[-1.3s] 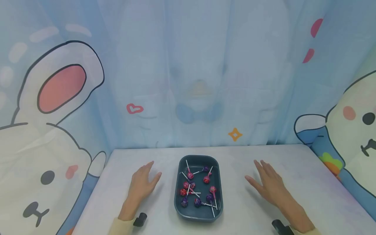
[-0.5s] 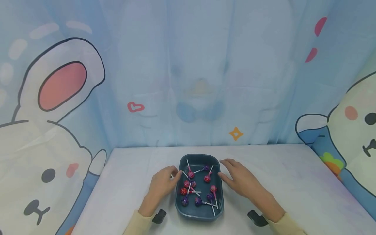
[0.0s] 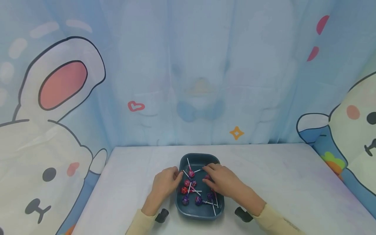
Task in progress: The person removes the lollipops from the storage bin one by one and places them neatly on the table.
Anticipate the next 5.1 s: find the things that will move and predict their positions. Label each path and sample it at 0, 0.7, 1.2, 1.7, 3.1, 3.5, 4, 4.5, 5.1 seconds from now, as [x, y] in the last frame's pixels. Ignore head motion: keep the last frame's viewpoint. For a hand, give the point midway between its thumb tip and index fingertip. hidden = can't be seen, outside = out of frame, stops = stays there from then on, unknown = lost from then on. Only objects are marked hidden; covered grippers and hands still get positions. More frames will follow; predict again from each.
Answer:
purple lollipop: [199, 200] [198, 201] [198, 201] [198, 200] [208, 174] [216, 170] [228, 166] [241, 173] [244, 177]
right hand: [213, 173] [206, 195] [208, 198] [207, 198] [216, 175] [224, 171] [237, 169] [250, 175] [254, 179]

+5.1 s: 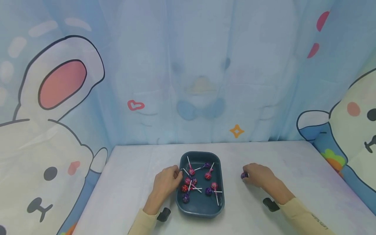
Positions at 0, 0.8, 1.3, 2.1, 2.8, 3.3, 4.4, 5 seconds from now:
purple lollipop: [209, 191] [209, 191] [209, 191] [209, 191] hidden hidden [206, 183] [208, 176]
right hand: [254, 177] [248, 169] [239, 161] [219, 165] [215, 187] [216, 188] [214, 180] [217, 176]

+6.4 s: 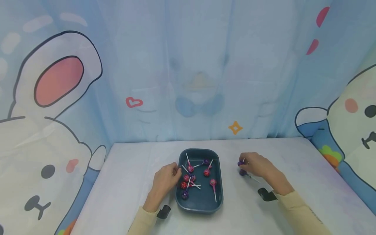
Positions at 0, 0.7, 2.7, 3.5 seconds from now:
purple lollipop: [241, 163] [248, 166] hidden hidden
right hand: [249, 164] [255, 167] [242, 159] [223, 158]

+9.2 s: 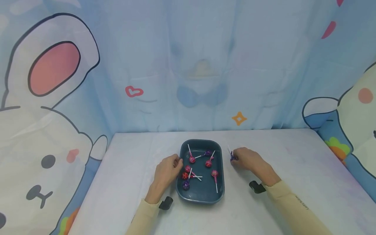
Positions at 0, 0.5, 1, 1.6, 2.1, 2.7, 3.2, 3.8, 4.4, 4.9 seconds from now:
right hand: [242, 160] [242, 161] [242, 156] [240, 151] [236, 148] [229, 147] [222, 150] [216, 156] [217, 161] [215, 161]

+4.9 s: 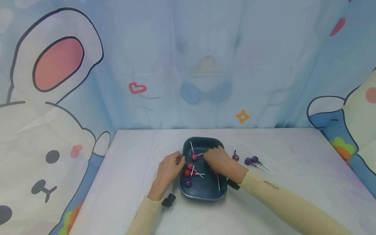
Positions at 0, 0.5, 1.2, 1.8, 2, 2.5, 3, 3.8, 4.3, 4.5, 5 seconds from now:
red and pink lollipop: hidden hidden [208, 160] [213, 158] [216, 157] [220, 156] [230, 156] [248, 161] [250, 165] [249, 165] [248, 168]
right hand: [218, 160] [215, 159] [217, 160] [222, 158] [224, 157] [229, 158] [239, 159] [256, 163] [257, 165] [255, 166] [255, 169]

